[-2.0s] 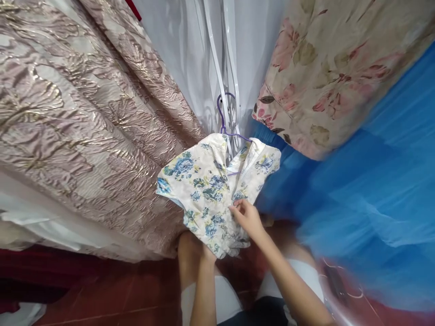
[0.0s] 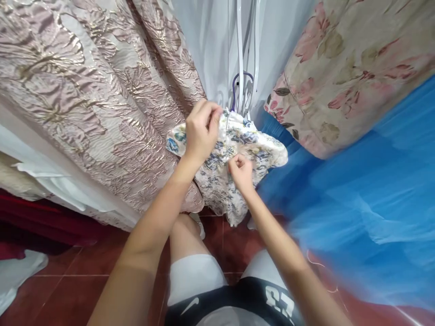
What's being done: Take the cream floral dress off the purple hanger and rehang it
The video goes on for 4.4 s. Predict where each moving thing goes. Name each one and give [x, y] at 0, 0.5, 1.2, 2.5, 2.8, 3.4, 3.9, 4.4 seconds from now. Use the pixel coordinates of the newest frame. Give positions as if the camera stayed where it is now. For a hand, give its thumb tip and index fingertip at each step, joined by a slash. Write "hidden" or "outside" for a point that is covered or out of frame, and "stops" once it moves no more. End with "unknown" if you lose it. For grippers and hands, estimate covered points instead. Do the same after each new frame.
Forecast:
cream dress with blue flowers: [228, 165] [233, 174] [230, 176] [251, 218] [261, 211] [238, 187] [230, 171] [231, 175]
purple wire hanger: [236, 109] [236, 109] [236, 109] [236, 109] [236, 109] [236, 109] [232, 119] [235, 122]
left hand: [224, 115]/[225, 122] [235, 138]/[235, 145] unknown
right hand: [230, 160]/[233, 167] [239, 140]/[239, 151] [231, 180]/[233, 184] unknown

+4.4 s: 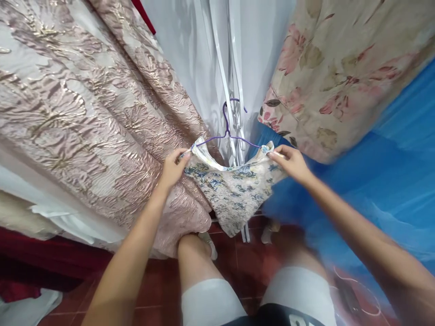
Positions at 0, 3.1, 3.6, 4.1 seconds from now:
cream dress with blue flowers: [233, 190] [238, 199] [236, 209] [235, 197]
purple wire hanger: [228, 140] hidden hidden [244, 139]
right hand: [268, 153]/[273, 156] [230, 129]/[234, 141] [212, 155]/[216, 159] [260, 193]/[270, 188]

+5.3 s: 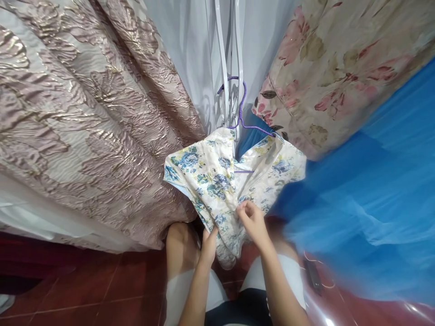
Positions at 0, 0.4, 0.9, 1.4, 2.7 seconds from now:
cream dress with blue flowers: [228, 188] [228, 186] [234, 182] [234, 183] [231, 173]
left hand: [218, 222]/[216, 215] [233, 221]/[229, 214] [245, 224]/[246, 230] [246, 222]/[246, 225] unknown
right hand: [238, 208]/[240, 214] [239, 220]/[238, 225] [242, 197]/[243, 208] [240, 146]/[240, 156] [232, 189]/[238, 197]

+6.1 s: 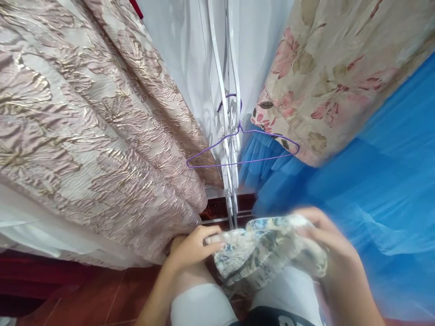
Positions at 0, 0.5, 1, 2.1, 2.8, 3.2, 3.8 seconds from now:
cream dress with blue flowers: [265, 251] [233, 219] [237, 213] [214, 211] [217, 209] [217, 209] [218, 215]
purple wire hanger: [241, 141] [241, 141] [241, 141] [242, 146] [244, 146] [244, 145] [248, 147]
left hand: [222, 244]/[220, 245] [186, 197]/[190, 199] unknown
right hand: [291, 230]/[295, 239] [255, 182]/[248, 159] [250, 182]/[244, 158] [242, 183]/[236, 165] [242, 184]/[235, 168] [242, 184]/[236, 168] [242, 190]/[236, 176]

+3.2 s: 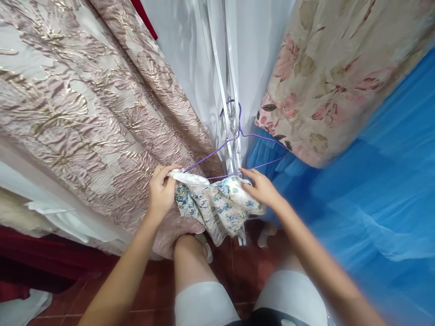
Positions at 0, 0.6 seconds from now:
left hand: [176, 174]/[184, 170] [208, 157]/[219, 149]

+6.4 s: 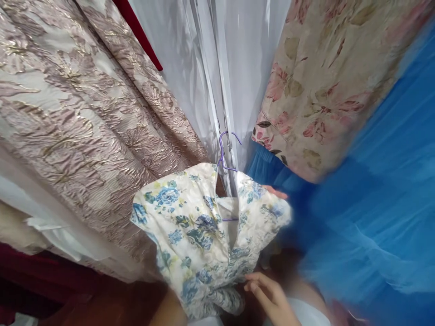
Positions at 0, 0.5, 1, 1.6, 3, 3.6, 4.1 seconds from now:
cream dress with blue flowers: [211, 235] [228, 229] [215, 223] [219, 215] [229, 217] [220, 220] [213, 219]
right hand: [251, 282]/[242, 281] [251, 255]/[248, 254] [231, 243]/[234, 248] [231, 251]/[232, 260] [235, 186]/[228, 187] [230, 189]/[229, 194] [235, 229]/[239, 236]

